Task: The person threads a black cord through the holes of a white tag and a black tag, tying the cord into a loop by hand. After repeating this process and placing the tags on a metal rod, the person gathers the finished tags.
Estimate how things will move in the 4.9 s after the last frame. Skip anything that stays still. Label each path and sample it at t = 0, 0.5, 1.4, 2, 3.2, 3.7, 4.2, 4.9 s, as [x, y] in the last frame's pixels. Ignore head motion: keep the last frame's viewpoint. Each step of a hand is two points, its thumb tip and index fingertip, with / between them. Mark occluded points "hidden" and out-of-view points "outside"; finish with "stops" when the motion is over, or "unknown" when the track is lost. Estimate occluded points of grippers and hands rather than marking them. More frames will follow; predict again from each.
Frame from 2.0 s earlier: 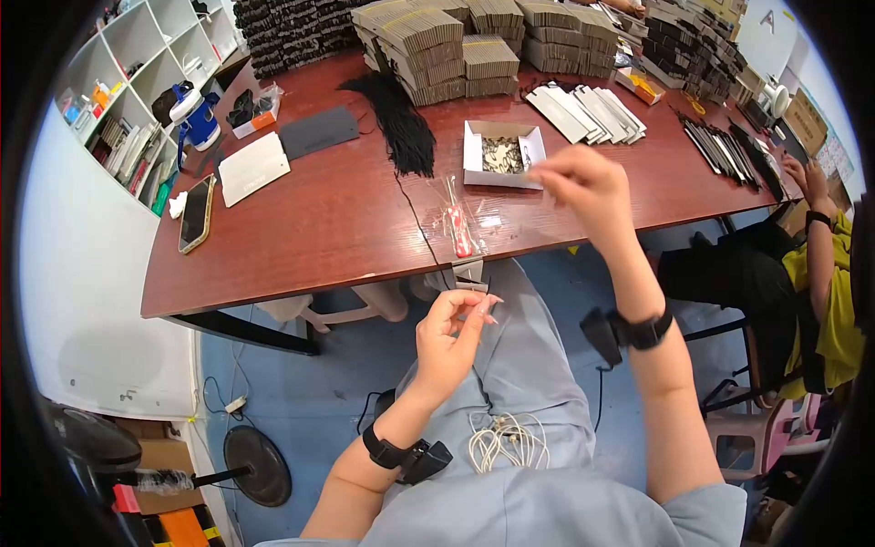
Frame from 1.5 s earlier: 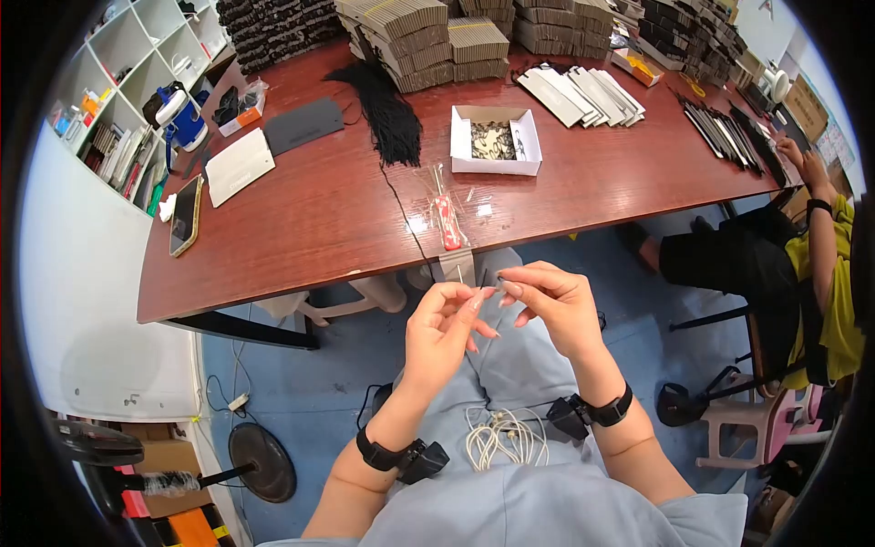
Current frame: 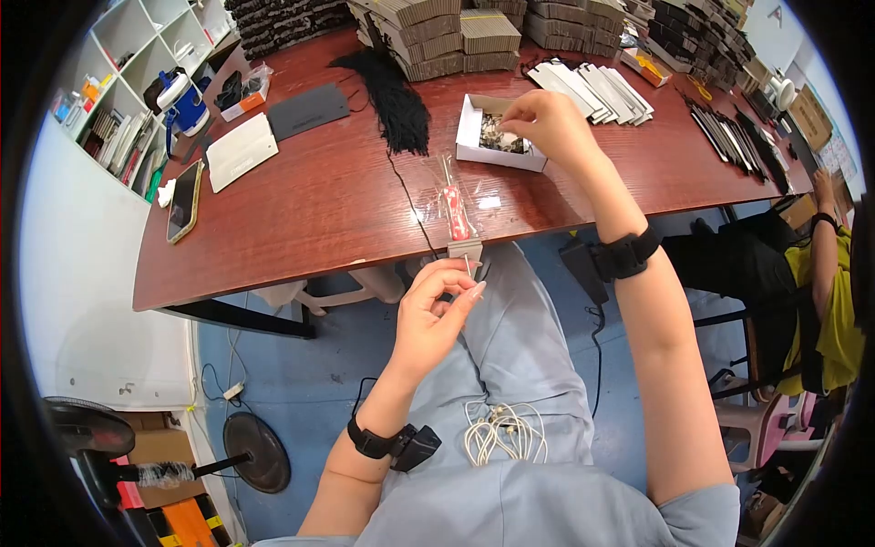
black cord: [425, 235] [427, 241] [429, 244] hidden [497, 370] [474, 337] [503, 348] [499, 352]
small metal safety pin: [500, 124] [535, 159] [499, 241] [498, 246] [475, 285] hidden hidden hidden
right hand: [507, 129]/[510, 122] [545, 161]/[541, 158] [513, 250]/[505, 239] [510, 259]/[506, 244] [486, 287]/[456, 299] [485, 363]/[476, 365] [513, 328]/[493, 319] [511, 333]/[494, 329]

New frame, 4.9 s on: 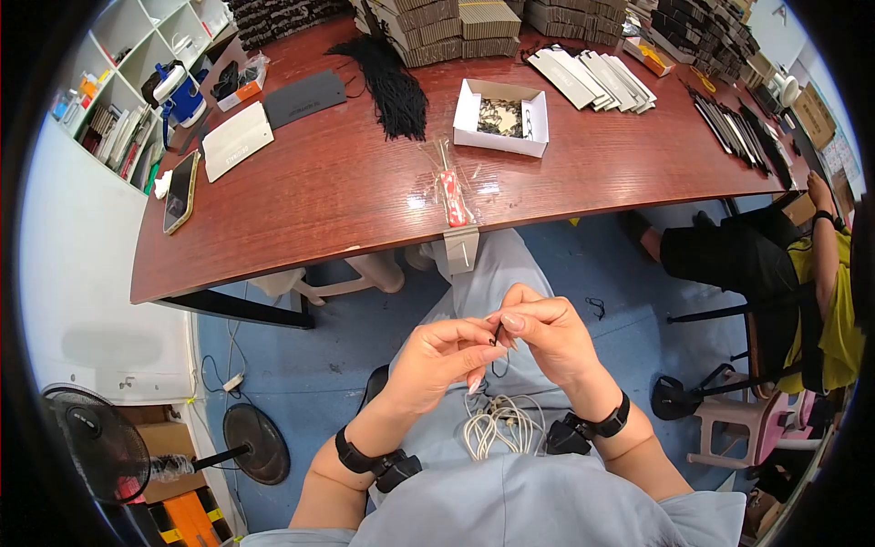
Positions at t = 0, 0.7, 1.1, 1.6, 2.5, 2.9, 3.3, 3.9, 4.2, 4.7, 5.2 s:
black cord: [496, 342] [504, 321] [498, 338] [503, 337] [503, 335] [506, 328] [507, 319] [499, 291] [504, 309] [507, 284] [500, 297]
small metal safety pin: hidden [519, 295] hidden hidden hidden hidden hidden hidden hidden [502, 270] [501, 275]
left hand: [490, 350]/[497, 344] [495, 349]/[494, 328] [493, 334]/[496, 311] [493, 335]/[503, 331] [496, 334]/[501, 331] [499, 332]/[505, 315] [501, 307]/[508, 299] [493, 271]/[501, 271] [495, 287]/[503, 295] [493, 286]/[502, 280] [498, 286]/[508, 279]
right hand: [508, 322]/[491, 318] [529, 300]/[517, 296] [509, 334]/[499, 325] [503, 316]/[489, 316] [499, 310]/[486, 313] [506, 298]/[492, 298] [507, 294]/[497, 288] [504, 256]/[493, 253] [511, 270]/[494, 276] [514, 263]/[507, 251] [512, 283]/[514, 273]

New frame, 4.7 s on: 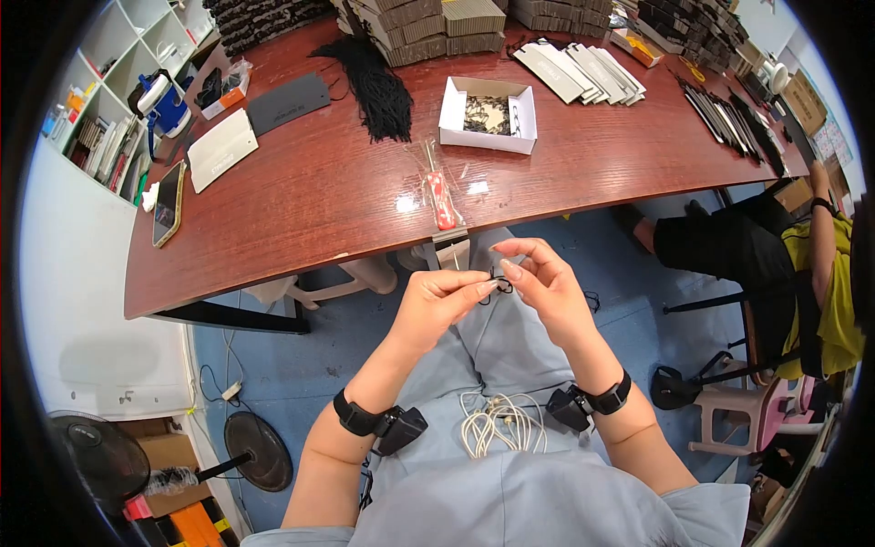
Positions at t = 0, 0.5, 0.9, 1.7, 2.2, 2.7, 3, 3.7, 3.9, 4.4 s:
black cord: [499, 286] [492, 300] [503, 310] [512, 287] [514, 290] [511, 293] [507, 292] [505, 293] [495, 295] [500, 311]
small metal safety pin: [494, 272] [492, 277] [500, 281] hidden hidden hidden hidden hidden [512, 285] [518, 291]
left hand: [486, 288]/[494, 282] [490, 289]/[500, 281] [492, 286]/[509, 284] [492, 293]/[498, 277] [492, 296]/[502, 278] [492, 298]/[502, 280] [489, 296]/[498, 278] [484, 305]/[493, 280] [472, 309]/[476, 285] [489, 321]/[499, 305]
right hand: [506, 264]/[498, 253] [505, 285]/[506, 275] [512, 294]/[512, 278] [525, 289]/[504, 285] [523, 287]/[503, 284] [520, 288]/[505, 288] [521, 289]/[502, 285] [521, 288]/[505, 286] [525, 287]/[512, 284] [528, 295]/[518, 290]

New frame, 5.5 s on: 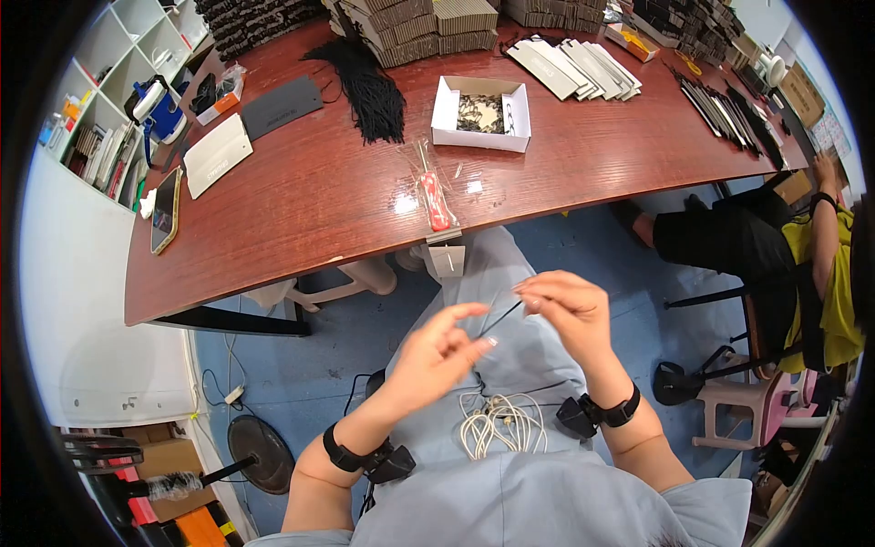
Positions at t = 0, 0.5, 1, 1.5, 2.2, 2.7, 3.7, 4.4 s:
black cord: [498, 320] [492, 332] [483, 326] [478, 331] [460, 276] [466, 271] [462, 294] [506, 283]
white paper tag: [447, 261] [447, 261] [447, 263] [445, 260] [446, 256] [446, 257] [465, 314] [445, 338]
small metal safety pin: [521, 298] [507, 314] [495, 329] [489, 333] hidden hidden hidden hidden
left hand: [487, 347]/[492, 315] [481, 339]/[485, 326] [443, 272]/[419, 248] [441, 269]/[418, 248] [443, 267]/[437, 257] [441, 268]/[437, 257] [451, 328]/[453, 316] [439, 329]/[449, 316]
right hand: [526, 304]/[521, 288] [483, 357]/[476, 327] [498, 332]/[502, 341] [491, 337]/[496, 345] [480, 285]/[476, 295] [491, 265]/[483, 289] [464, 279]/[453, 284] [582, 234]/[576, 254]

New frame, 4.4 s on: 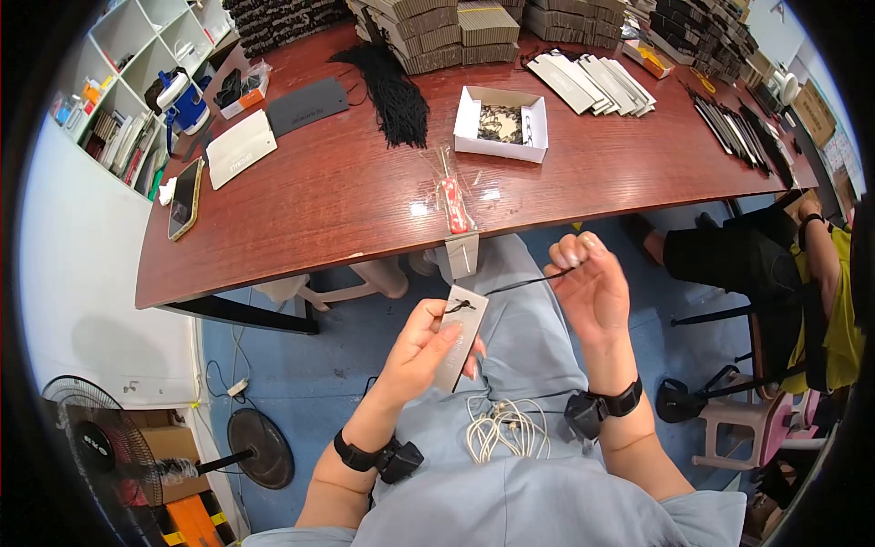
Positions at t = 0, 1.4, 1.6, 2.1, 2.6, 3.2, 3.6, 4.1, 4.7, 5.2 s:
black cord: [520, 284] [528, 281] [545, 268] [537, 262] [538, 315] [499, 289] [503, 287] [502, 293] [533, 286] [483, 301]
white paper tag: [458, 336] [475, 320] [478, 322] [473, 325] [466, 319] [463, 335] [462, 324] [463, 323] [458, 325] [465, 351]
left hand: [453, 327]/[463, 315] [467, 323]/[472, 318] [471, 322]/[476, 318] [471, 321]/[479, 316] [466, 314]/[469, 308] [473, 317]/[478, 310] [467, 315]/[469, 313] [466, 312]/[472, 310] [461, 311]/[471, 307] [479, 330]/[493, 300]
right hand: [593, 241]/[586, 260] [603, 237]/[593, 248] [600, 251]/[602, 238] [554, 236]/[558, 229] [614, 287]/[579, 279] [503, 308]/[477, 265] [555, 254]/[560, 236] [521, 291]/[511, 270] [606, 264]/[604, 269] [492, 313]/[478, 290]

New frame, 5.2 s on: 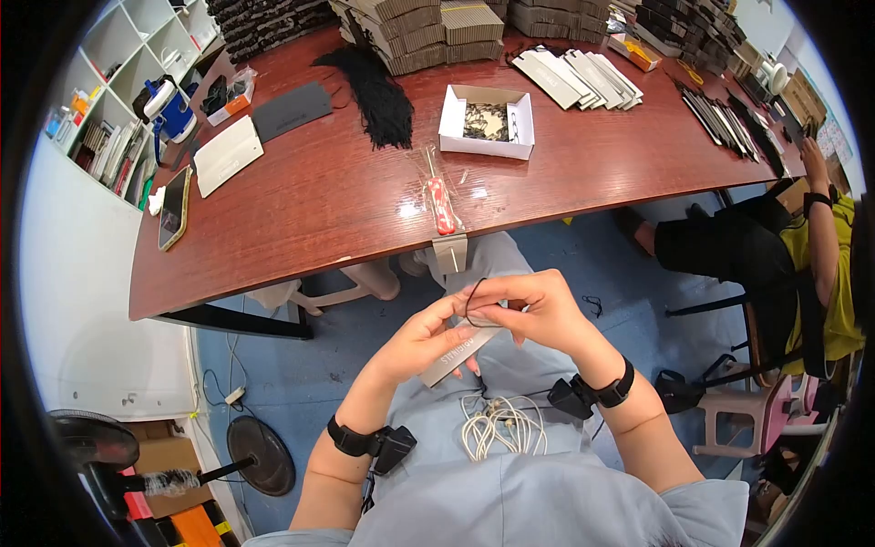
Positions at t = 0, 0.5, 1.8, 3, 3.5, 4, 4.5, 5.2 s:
black cord: [473, 301] [520, 283] [557, 48] hidden hidden hidden hidden hidden
white paper tag: [458, 351] [456, 339] [532, 57] [537, 82] stops
black cord: hidden hidden hidden [389, 111] [387, 112] [367, 183] [468, 361] [443, 337]
left hand: [470, 330]/[484, 299] [460, 329]/[465, 324] [371, 286]/[380, 263] [375, 111]/[385, 100] [382, 111]/[382, 108] [363, 201]/[381, 190] [459, 428]/[464, 427] [406, 312]/[418, 316]
right hand: [482, 312]/[468, 290] [565, 241]/[559, 230] [561, 67]/[565, 79] [577, 147]/[576, 141] [576, 146]/[576, 141] [616, 150]/[613, 147] [476, 297]/[448, 317] [477, 360]/[463, 367]

